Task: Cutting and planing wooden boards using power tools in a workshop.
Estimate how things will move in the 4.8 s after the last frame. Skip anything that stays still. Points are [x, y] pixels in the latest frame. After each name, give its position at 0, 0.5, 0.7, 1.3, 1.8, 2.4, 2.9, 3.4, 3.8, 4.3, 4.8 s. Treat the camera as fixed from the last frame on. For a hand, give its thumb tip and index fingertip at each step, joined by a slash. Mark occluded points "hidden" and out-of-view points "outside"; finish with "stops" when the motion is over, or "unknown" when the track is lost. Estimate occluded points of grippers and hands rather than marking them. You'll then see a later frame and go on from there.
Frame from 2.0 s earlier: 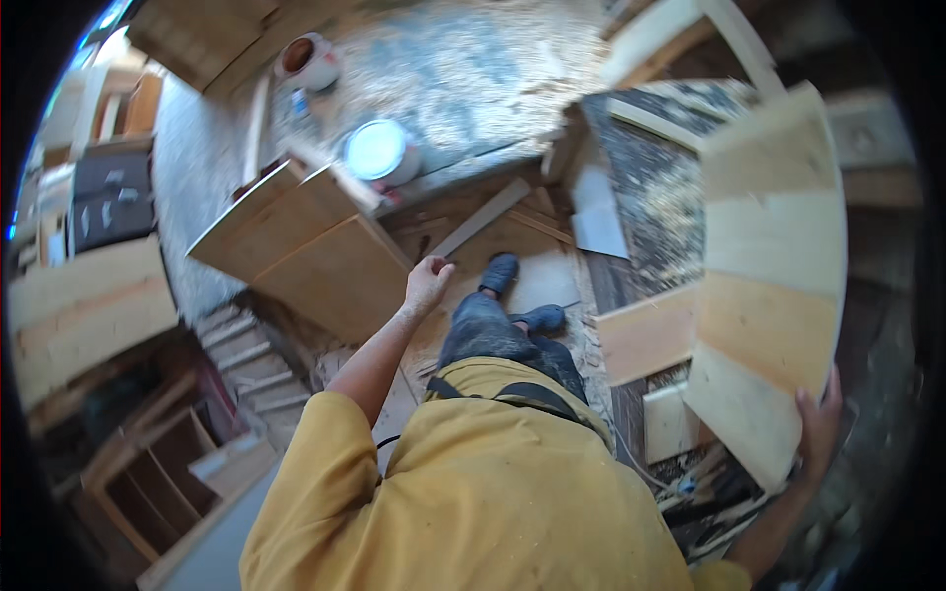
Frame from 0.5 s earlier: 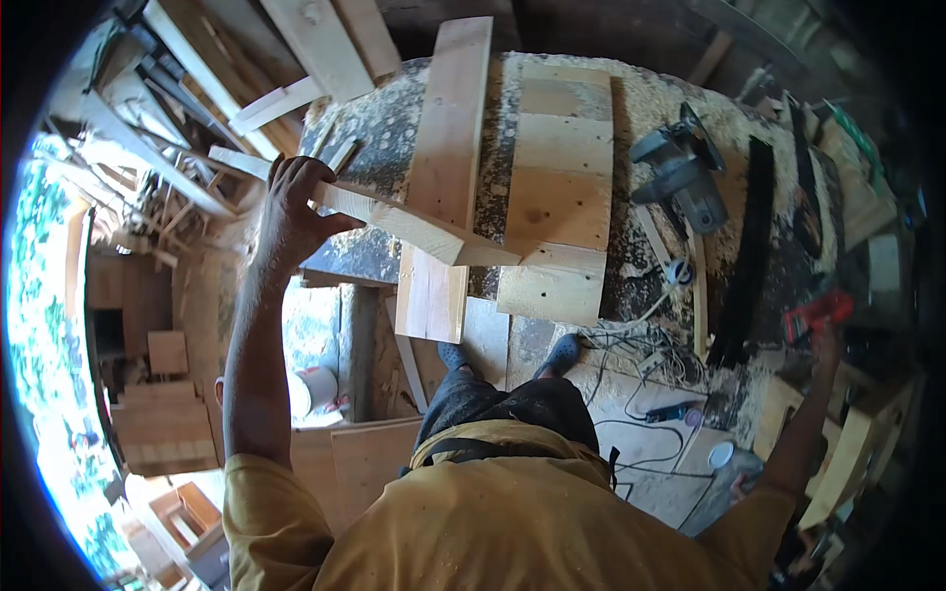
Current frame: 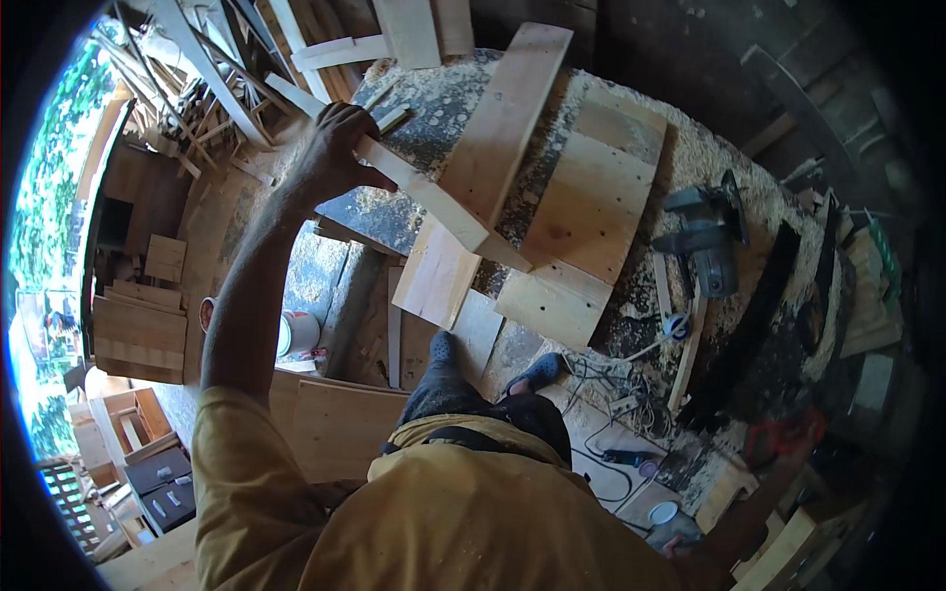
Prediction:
wide glued wooden panel: [414, 185] [379, 157] [381, 150] [413, 153] [408, 153] [398, 142] [387, 135] [383, 133] [386, 138] [419, 180] [408, 158]
red electric planer: [780, 436] [734, 418] [694, 384] [521, 254] [480, 193] [439, 152] [396, 119] [353, 94] [318, 80] [291, 51] [561, 228]
left hand: [389, 184]/[374, 137] [374, 175]/[366, 124] [346, 130]/[335, 84] [296, 57]/[302, 59] [296, 57]/[300, 58] [297, 56]/[301, 59] [298, 56]/[301, 57] [296, 57]/[307, 59] [289, 71]/[317, 67] [290, 62]/[307, 54] [286, 69]/[300, 64]
right hand: [815, 422]/[808, 411] [745, 481]/[758, 455] [706, 464]/[739, 425] [491, 386]/[604, 356] [454, 274]/[537, 241] [400, 212]/[461, 179] [353, 145]/[414, 116] [312, 104]/[374, 71] [285, 81]/[333, 55] [284, 54]/[321, 43] [541, 345]/[648, 282]

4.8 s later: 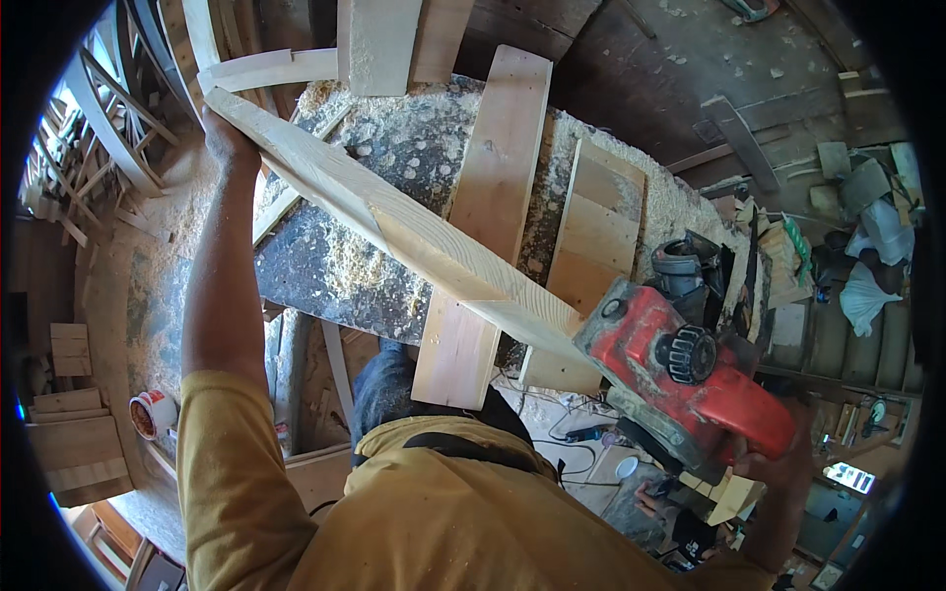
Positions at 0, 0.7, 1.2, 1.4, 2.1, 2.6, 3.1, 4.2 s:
wide glued wooden panel: [392, 229] [391, 208] [385, 205] [381, 205] [433, 250] [352, 319] [369, 293] [360, 272]
red electric planer: [683, 377] [618, 307] [435, 161] [337, 114] [240, 66] [699, 366] [633, 319] [603, 300]
left hand: [207, 101]/[225, 93] [218, 103]/[245, 90] [225, 102]/[267, 92] [226, 103]/[270, 94] [218, 135]/[240, 111] [233, 298]/[272, 271] [285, 351]/[293, 339] [320, 447]/[323, 451]
right hand: [727, 471]/[743, 415] [696, 415]/[702, 356] [503, 208]/[554, 138] [356, 111]/[405, 79] [180, 51]/[217, 41] [740, 434]/[750, 383] [649, 311]/[653, 300] [622, 287]/[624, 286]

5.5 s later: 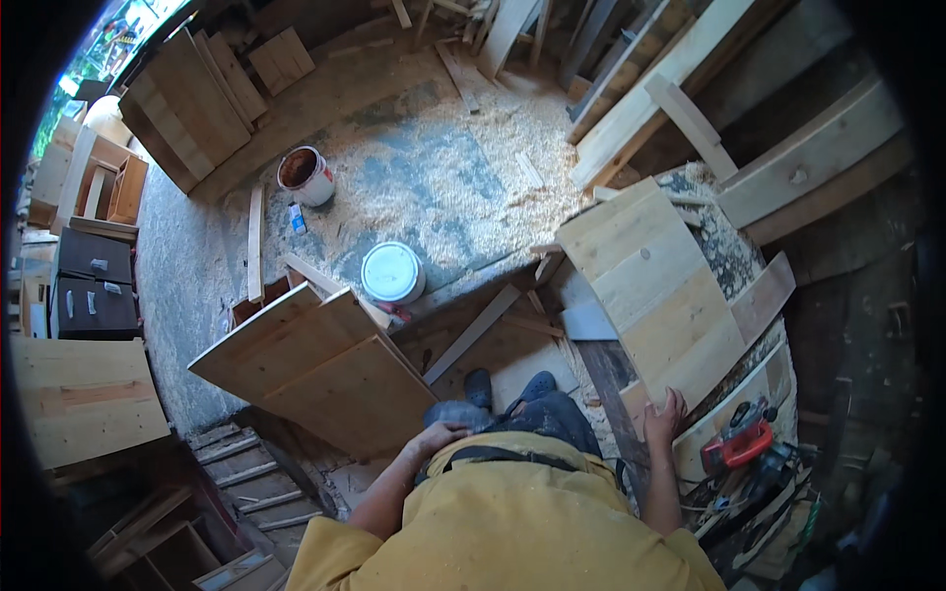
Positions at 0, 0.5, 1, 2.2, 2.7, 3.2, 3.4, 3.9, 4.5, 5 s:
left hand: [470, 434]/[469, 428] [473, 421]/[466, 418] [486, 408]/[483, 422] [474, 241]/[449, 207] [455, 206]/[442, 202] [304, 232]/[303, 247] [339, 200]/[341, 212] [328, 129]/[328, 140] outside outside
right hand: [651, 406]/[669, 388] [669, 314]/[687, 296] [667, 315]/[688, 297] [675, 331]/[693, 310] [585, 220]/[586, 226] [596, 157]/[597, 163] [630, 183]/[634, 191] [506, 14]/[507, 22] outside/[465, 1] outside

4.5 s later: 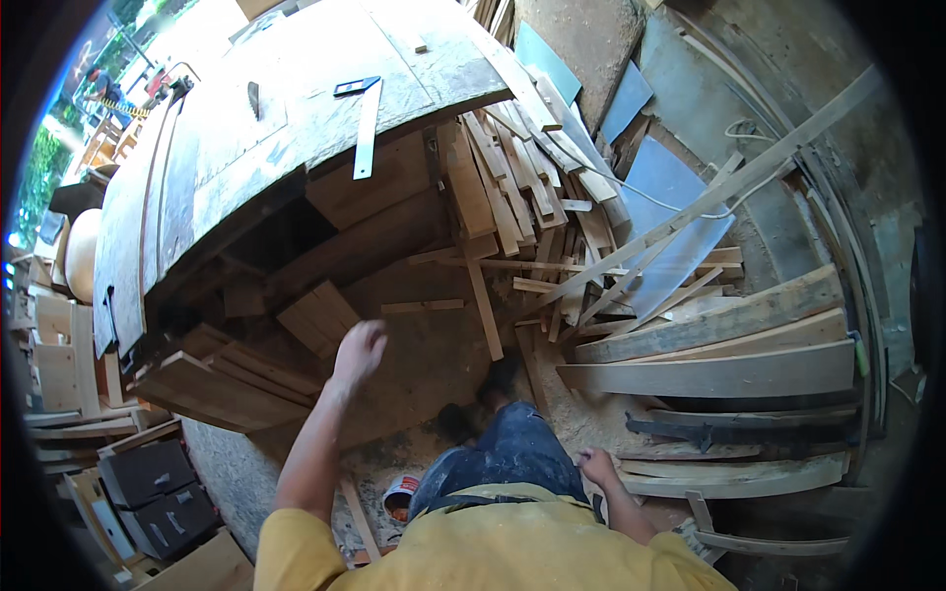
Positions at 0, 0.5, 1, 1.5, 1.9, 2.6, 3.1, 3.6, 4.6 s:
thick pine beam with a reddish edge: [503, 62] [503, 62] [503, 62] [503, 62] [503, 62] [503, 62] [503, 62] [531, 46] [522, 239]
narrow wooden offcut strip: hidden hidden hidden [492, 100] [484, 99] [493, 112] [499, 121] [543, 79] hidden
left hand: [385, 341]/[382, 329] [433, 138]/[440, 98] [443, 129]/[450, 88] [438, 135]/[441, 92] unknown
right hand: [579, 459]/[582, 452] [536, 272]/[537, 268] [495, 186]/[501, 190] [521, 170]/[514, 178] [508, 151]/[509, 150] [504, 172]/[514, 176] [531, 182]/[528, 191] [565, 110]/[531, 114] [522, 470]/[525, 457]

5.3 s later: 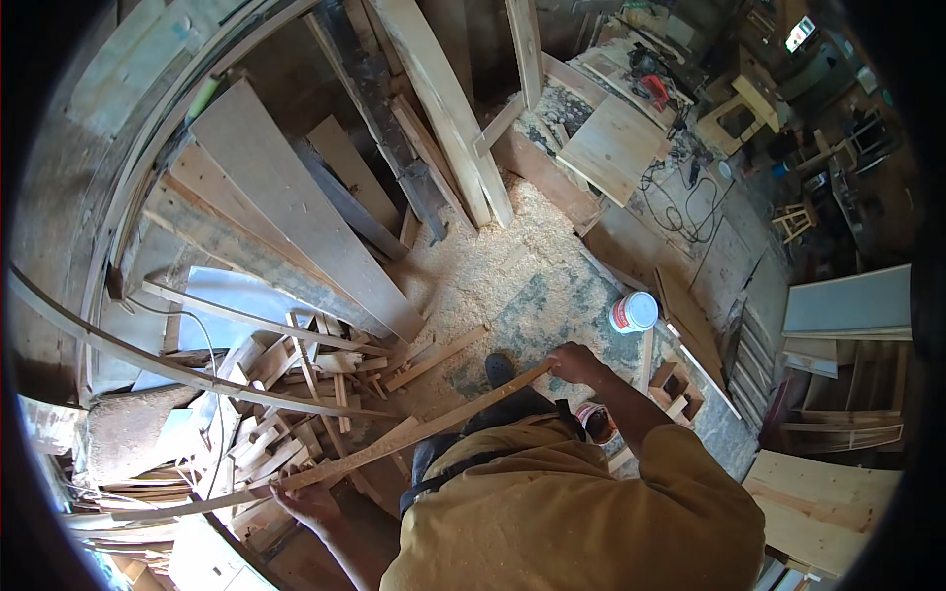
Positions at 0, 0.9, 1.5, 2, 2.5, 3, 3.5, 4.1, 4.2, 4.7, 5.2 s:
thick pine beam with a reddish edge: [362, 455] [258, 443] [294, 433] [323, 371] [420, 284] [435, 211] [513, 196] [499, 158] [495, 164] [430, 194] [405, 135]
left hand: [273, 489]/[278, 468] [307, 419]/[298, 414] [327, 431]/[326, 431] [341, 390]/[348, 384] [419, 319]/[420, 318] [448, 246]/[458, 260] [569, 161]/[563, 175] [459, 100]/[494, 106] [461, 111]/[480, 119] [438, 133]/[457, 138] [466, 128]/[446, 132]
right hand: [552, 375]/[551, 363] [582, 394]/[586, 390] [569, 380]/[571, 375] [590, 402]/[594, 398] [605, 400]/[602, 399] [619, 342]/[618, 340] [602, 295]/[601, 269] [573, 279]/[581, 268] [578, 274]/[586, 263] [572, 267]/[567, 254] [482, 201]/[464, 165]

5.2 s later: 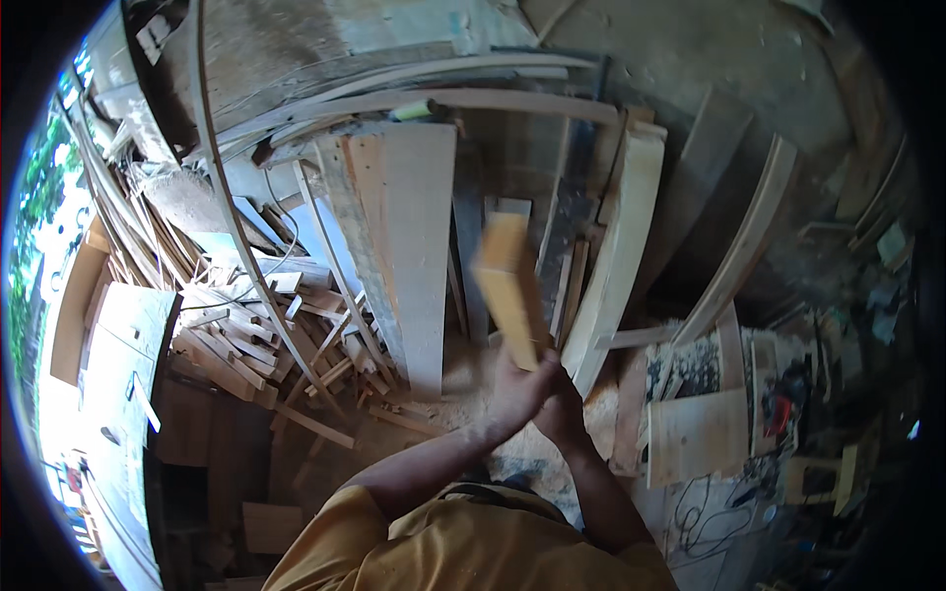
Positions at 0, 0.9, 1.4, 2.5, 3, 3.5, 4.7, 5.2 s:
thick pine beam with a reddish edge: [517, 303] [596, 278] [536, 345] [536, 345] [536, 345] [536, 345] [536, 345] hidden
long thin pale wooden slat: [337, 278] [337, 278] [337, 278] [337, 278] [341, 251] [347, 259] [348, 293] [280, 334]
left hand: [553, 352]/[541, 336] outside [448, 556]/[449, 558] outside outside [349, 582]/[359, 585] [347, 588]/[355, 588] [286, 499]/[283, 495]
right hand: [526, 399]/[544, 362] [602, 258]/[601, 257] [545, 387]/[544, 389] [409, 336]/[410, 339] [348, 245]/[362, 244] [359, 249]/[362, 246] [364, 269]/[371, 275] [286, 266]/[294, 279]

